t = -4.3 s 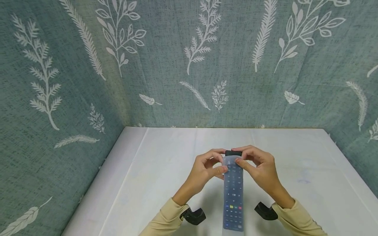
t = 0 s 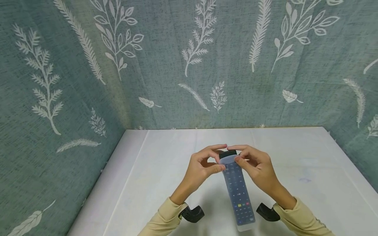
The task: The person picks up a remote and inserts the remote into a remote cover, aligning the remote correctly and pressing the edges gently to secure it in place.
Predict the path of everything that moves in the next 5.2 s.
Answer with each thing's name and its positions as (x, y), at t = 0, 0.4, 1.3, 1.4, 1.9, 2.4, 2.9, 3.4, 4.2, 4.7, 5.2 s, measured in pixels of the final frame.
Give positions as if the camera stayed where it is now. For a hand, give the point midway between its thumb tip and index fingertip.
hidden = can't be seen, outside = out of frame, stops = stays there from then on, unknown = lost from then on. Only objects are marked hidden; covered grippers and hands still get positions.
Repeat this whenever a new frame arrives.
black remote control: (237, 187) (226, 189) (226, 188) (227, 187) (227, 179) (227, 179) (227, 176) (228, 177) (225, 179) (223, 177) (226, 177)
translucent silicone remote cover: (238, 193) (226, 195) (226, 192) (227, 192) (226, 183) (227, 183) (227, 180) (228, 181) (225, 184) (222, 182) (226, 182)
left hand: (217, 165) (215, 162) (217, 160) (216, 159) (218, 165) (221, 164) (219, 161) (220, 161) (216, 157) (216, 159) (220, 159)

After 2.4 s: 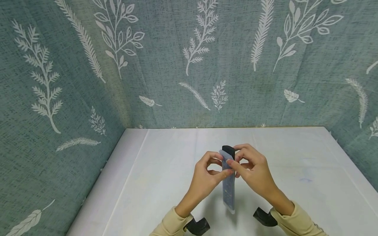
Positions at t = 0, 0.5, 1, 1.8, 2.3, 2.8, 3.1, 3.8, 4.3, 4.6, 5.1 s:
black remote control: (229, 180) (229, 176) (229, 177) (226, 179) (224, 177) (227, 177) (230, 178) (228, 184) (234, 194) stops
translucent silicone remote cover: (229, 184) (229, 180) (229, 181) (226, 184) (223, 182) (227, 182) (230, 184) (227, 191) (234, 201) stops
left hand: (223, 164) (221, 161) (221, 161) (217, 157) (217, 159) (221, 159) (222, 160) (220, 162) (222, 171) (223, 172) (219, 170)
right hand: (227, 164) (227, 163) (227, 163) (227, 161) (229, 164) (231, 159) (231, 161) (236, 167) (237, 168) (237, 165) (235, 165)

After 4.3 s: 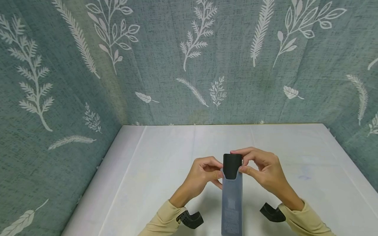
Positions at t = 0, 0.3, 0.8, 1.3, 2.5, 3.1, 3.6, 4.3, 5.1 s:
black remote control: (232, 194) (233, 196) (232, 193) (225, 192) (232, 192) (230, 194) (229, 196) (223, 184) (225, 186)
translucent silicone remote cover: (232, 201) (233, 202) (233, 200) (225, 199) (233, 199) (231, 200) (229, 202) (224, 190) (225, 193)
left hand: (220, 170) (221, 171) (217, 169) (215, 167) (213, 173) (212, 169) (211, 170) (209, 161) (212, 154)
right hand: (235, 167) (236, 164) (234, 164) (225, 164) (231, 166) (231, 168) (230, 165) (223, 157) (227, 164)

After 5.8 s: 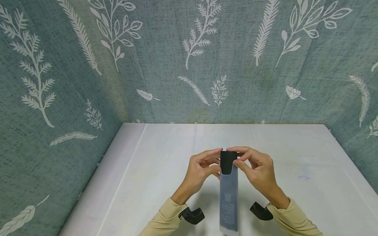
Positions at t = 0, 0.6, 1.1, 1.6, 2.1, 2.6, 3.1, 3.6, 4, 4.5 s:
black remote control: (229, 190) (228, 186) (228, 182) (228, 187) (229, 193) (227, 193) (231, 188) (229, 180) (226, 179) (224, 180)
translucent silicone remote cover: (229, 197) (228, 193) (228, 188) (228, 193) (230, 199) (228, 199) (231, 195) (228, 186) (225, 185) (223, 185)
left hand: (217, 158) (216, 154) (214, 159) (213, 167) (214, 165) (214, 162) (216, 164) (224, 163) (223, 161) (220, 160)
right hand: (230, 162) (229, 160) (228, 153) (223, 154) (222, 159) (222, 160) (226, 154) (227, 150) (227, 151) (227, 156)

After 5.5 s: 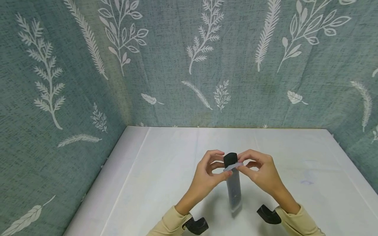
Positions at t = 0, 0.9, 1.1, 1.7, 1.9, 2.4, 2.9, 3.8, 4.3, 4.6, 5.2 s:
black remote control: (233, 183) (233, 187) (235, 193) (233, 197) (233, 197) (235, 188) (243, 192) (239, 195) (234, 174) (238, 170) (236, 176)
translucent silicone remote cover: (234, 187) (233, 192) (235, 199) (233, 199) (233, 199) (235, 192) (243, 196) (239, 196) (234, 177) (238, 173) (236, 177)
left hand: (223, 163) (221, 167) (222, 170) (224, 166) (223, 165) (223, 161) (226, 164) (227, 154) (222, 145) stops
right hand: (233, 165) (234, 169) (236, 170) (237, 167) (236, 166) (235, 166) (238, 163) (239, 159) (235, 151) stops

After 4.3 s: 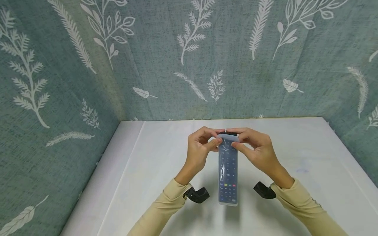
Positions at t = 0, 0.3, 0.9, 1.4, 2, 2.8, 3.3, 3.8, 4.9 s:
black remote control: (228, 168) (232, 164) (230, 170) (225, 163) (228, 162) (223, 159) (225, 159) (221, 163) (220, 162)
translucent silicone remote cover: (228, 170) (232, 167) (230, 171) (225, 165) (228, 165) (221, 162) (224, 162) (221, 167) (219, 165)
left hand: (215, 139) (217, 141) (215, 141) (213, 142) (217, 146) (221, 147) (220, 143) (217, 145) (223, 151)

